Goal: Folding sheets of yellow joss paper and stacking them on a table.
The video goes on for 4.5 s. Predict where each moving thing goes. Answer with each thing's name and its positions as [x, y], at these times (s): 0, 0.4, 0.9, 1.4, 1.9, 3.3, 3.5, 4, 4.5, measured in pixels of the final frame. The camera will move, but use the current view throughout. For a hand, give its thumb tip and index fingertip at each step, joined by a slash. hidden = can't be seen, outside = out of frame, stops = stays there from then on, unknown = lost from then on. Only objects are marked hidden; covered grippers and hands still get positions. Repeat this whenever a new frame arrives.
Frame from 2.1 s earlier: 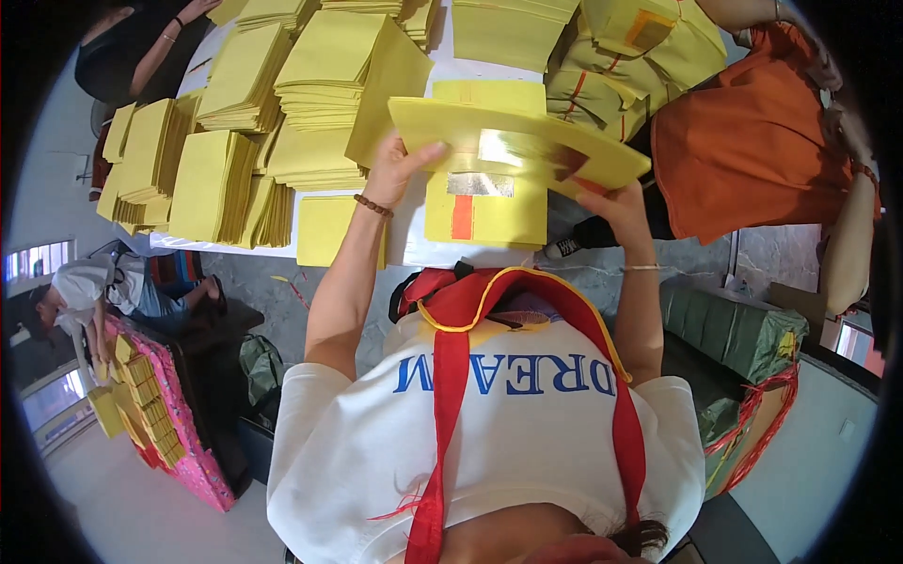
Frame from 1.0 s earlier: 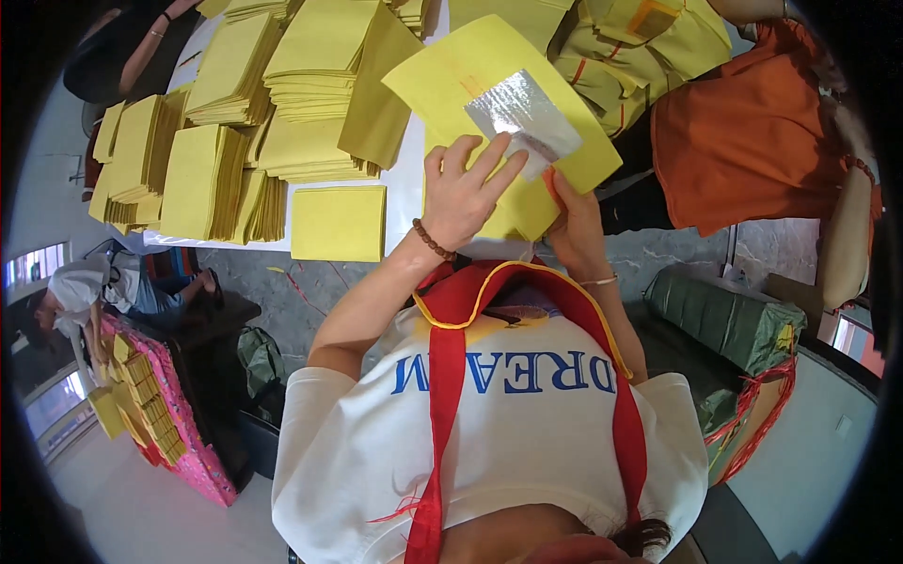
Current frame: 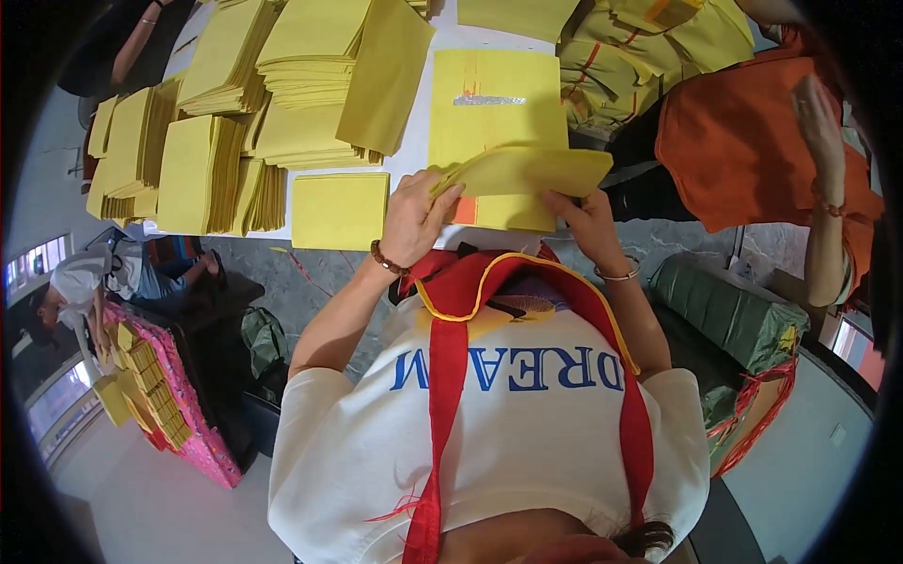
yellow joss paper sheaf with silver foil: [511, 172] [497, 180] [494, 146] [492, 146] [495, 142] [492, 136] [480, 174] [338, 219] [339, 211]
left hand: [453, 199]/[456, 183] [446, 213]/[455, 198] [445, 160]/[440, 156] [447, 155]/[420, 125] [498, 177]/[503, 133] [514, 178]/[521, 148] [502, 195]/[516, 162] [343, 241]/[357, 216] [345, 240]/[358, 210]
right hand: [549, 196]/[541, 186] [539, 216]/[534, 202] [538, 166]/[553, 133] [535, 164]/[546, 139] [535, 162]/[547, 138] [568, 164]/[572, 130] [593, 161]/[603, 118] [552, 181]/[553, 138] [550, 174]/[553, 142]

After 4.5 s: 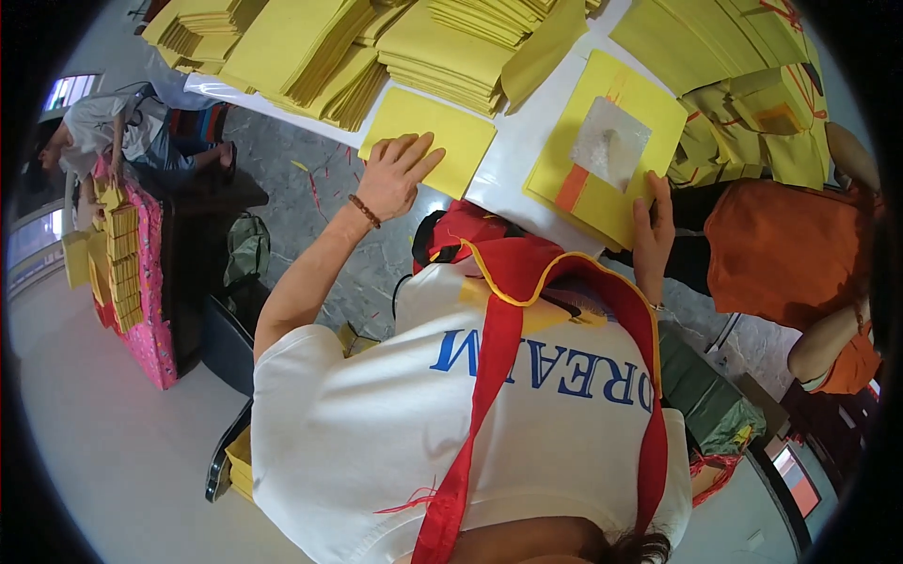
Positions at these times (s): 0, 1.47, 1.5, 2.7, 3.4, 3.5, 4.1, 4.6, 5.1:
left hand: [412, 175]/[444, 150] [521, 159]/[530, 131] [531, 154]/[534, 123] [546, 160]/[545, 128] [559, 195]/[554, 185] [561, 194]/[555, 184] [563, 186]/[557, 176] [561, 177]/[557, 172] [559, 179]/[553, 175]
right hand: [637, 202]/[649, 176] [641, 207]/[659, 184] [639, 206]/[658, 183] [642, 213]/[668, 189] [608, 244]/[627, 204] [600, 243]/[627, 201] [612, 232]/[615, 205] [625, 223]/[625, 205] [623, 227]/[626, 203]

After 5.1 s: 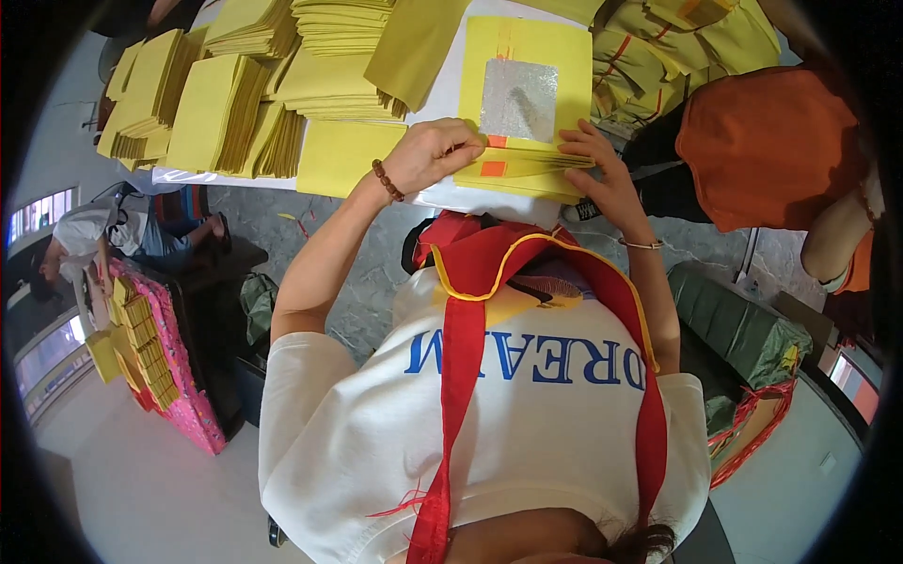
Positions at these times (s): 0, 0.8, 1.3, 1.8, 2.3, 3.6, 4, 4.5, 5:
yellow joss paper sheaf with silver foil: [523, 99] [524, 96] [522, 144] [527, 122] [524, 115] [525, 115] [525, 113] [527, 113] [529, 119]
left hand: [476, 153]/[473, 151] [477, 139]/[486, 116] [458, 183]/[480, 169] [476, 110]/[463, 124] [474, 104]/[467, 119] [553, 147]/[565, 102] [539, 147]/[558, 103] [511, 164]/[532, 129] [525, 137]/[541, 105]
right hand: [567, 177]/[563, 151] [579, 147]/[575, 132] [583, 198]/[572, 184] [573, 137]/[584, 107] [568, 133]/[572, 109] [566, 127]/[572, 108] [526, 200]/[538, 153] [525, 195]/[541, 145] [639, 142]/[632, 118]

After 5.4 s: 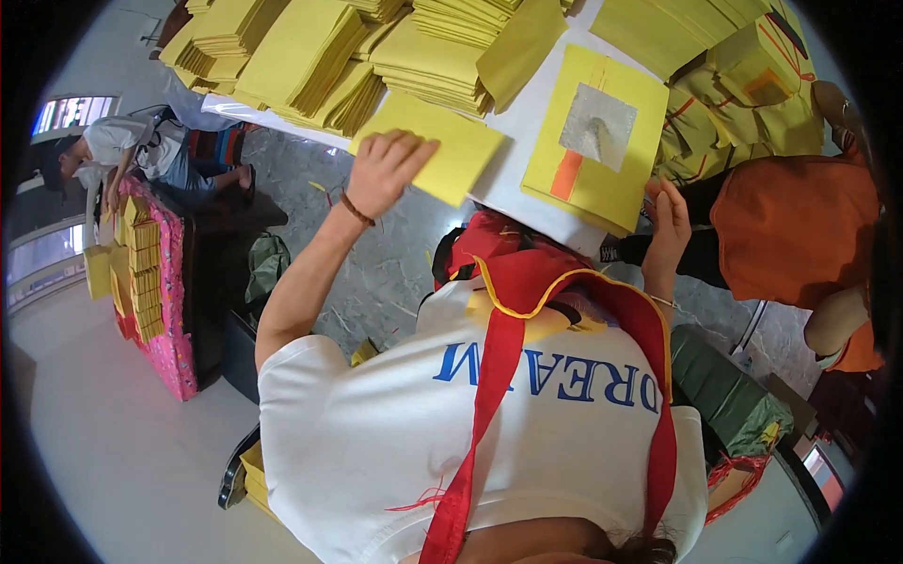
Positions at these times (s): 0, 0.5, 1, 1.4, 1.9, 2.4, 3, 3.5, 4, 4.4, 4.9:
yellow joss paper sheaf with silver foil: [429, 147] [425, 139] [427, 136] [421, 129] stops
left hand: [413, 165]/[433, 140] [410, 166]/[427, 135] [427, 180]/[429, 137] [442, 167]/[447, 141] [534, 189]/[551, 177] [548, 172]/[546, 164] [547, 167]/[542, 162] [548, 154]/[540, 158] [542, 158]/[537, 158] [544, 156]/[544, 156] [534, 197]/[564, 180]
right hand: [665, 196]/[662, 179] [660, 193]/[657, 178] [654, 197]/[655, 182] [607, 208]/[614, 192] [605, 213]/[617, 190] [601, 221]/[618, 188] [602, 215]/[616, 188] [613, 213]/[625, 183] [618, 216]/[632, 183] [625, 201]/[626, 186] [627, 196]/[629, 184]

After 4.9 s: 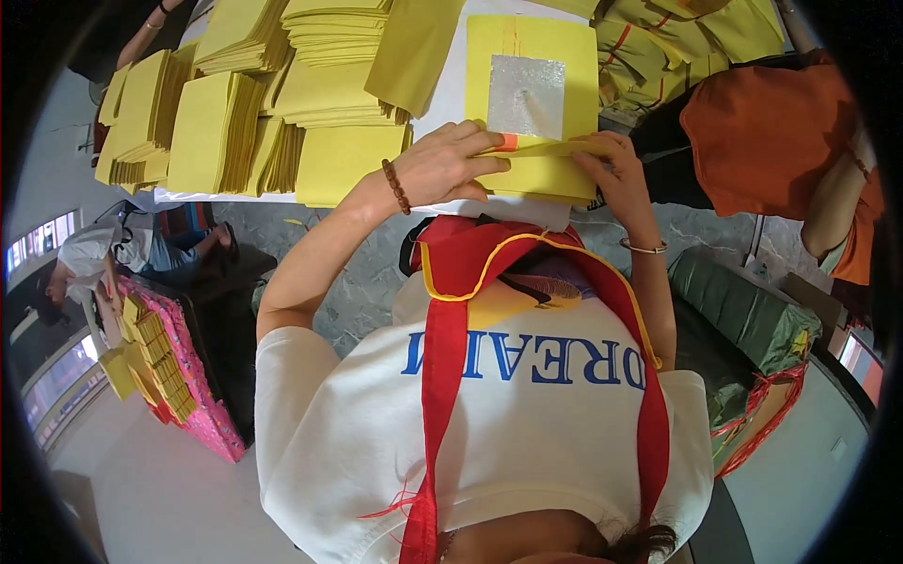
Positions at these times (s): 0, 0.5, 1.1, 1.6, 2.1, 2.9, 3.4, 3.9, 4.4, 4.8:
yellow joss paper sheaf with silver foil: [531, 93] [532, 94] [532, 91] [530, 139] [530, 113] [530, 111] [529, 114] [528, 115] [401, 201] [351, 168]
left hand: [480, 193]/[505, 167] [486, 172]/[489, 157] [469, 143]/[488, 119] [475, 178]/[485, 160] [476, 112]/[458, 126] [508, 129]/[512, 93] [555, 154]/[561, 112] [532, 160]/[551, 128] [370, 218]/[404, 187] [344, 192]/[363, 161]
right hand: [579, 160]/[580, 145] [582, 165]/[580, 143] [583, 158]/[585, 139] [574, 198]/[568, 168] [574, 143]/[585, 107] [568, 144]/[575, 116] [555, 173]/[572, 128] [598, 154]/[599, 123] [620, 146]/[612, 128] [607, 147]/[602, 132]

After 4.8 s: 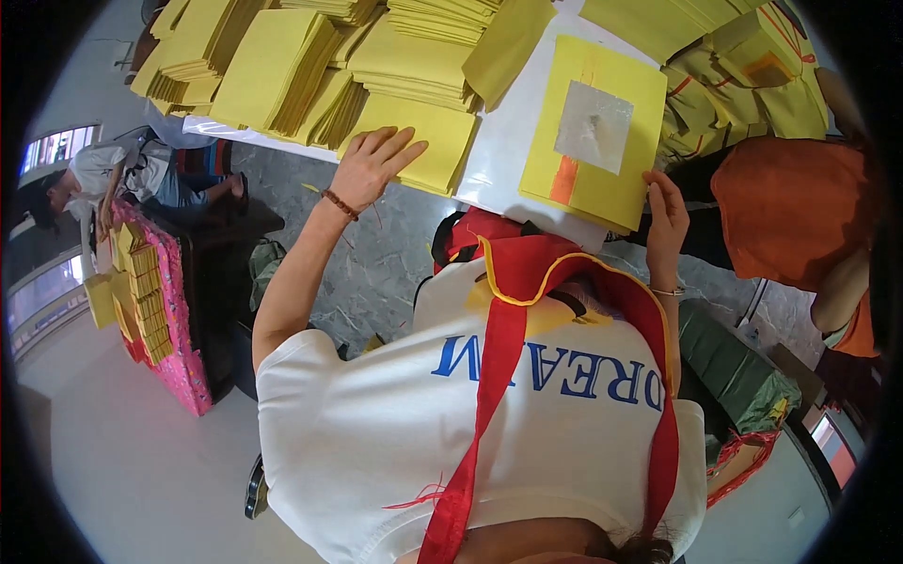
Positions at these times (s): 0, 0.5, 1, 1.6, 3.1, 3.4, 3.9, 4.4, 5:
yellow joss paper sheaf with silver foil: [594, 131] [594, 131] [594, 129] [594, 128] [597, 123] [589, 169] [595, 145] stops
left hand: [391, 165]/[421, 139] [414, 188]/[421, 145] [537, 193]/[549, 176] [546, 180]/[538, 171] [542, 151]/[567, 131] [527, 189]/[549, 179] [541, 132]/[532, 134] [542, 128]/[531, 99] [573, 151]/[579, 121]
right hand: [654, 186]/[652, 171] [637, 192]/[645, 174] [620, 196]/[626, 180] [622, 197]/[623, 183] [629, 195]/[632, 173] [618, 227]/[618, 200] [628, 182]/[664, 145] [633, 172]/[640, 151] [631, 170]/[638, 150]

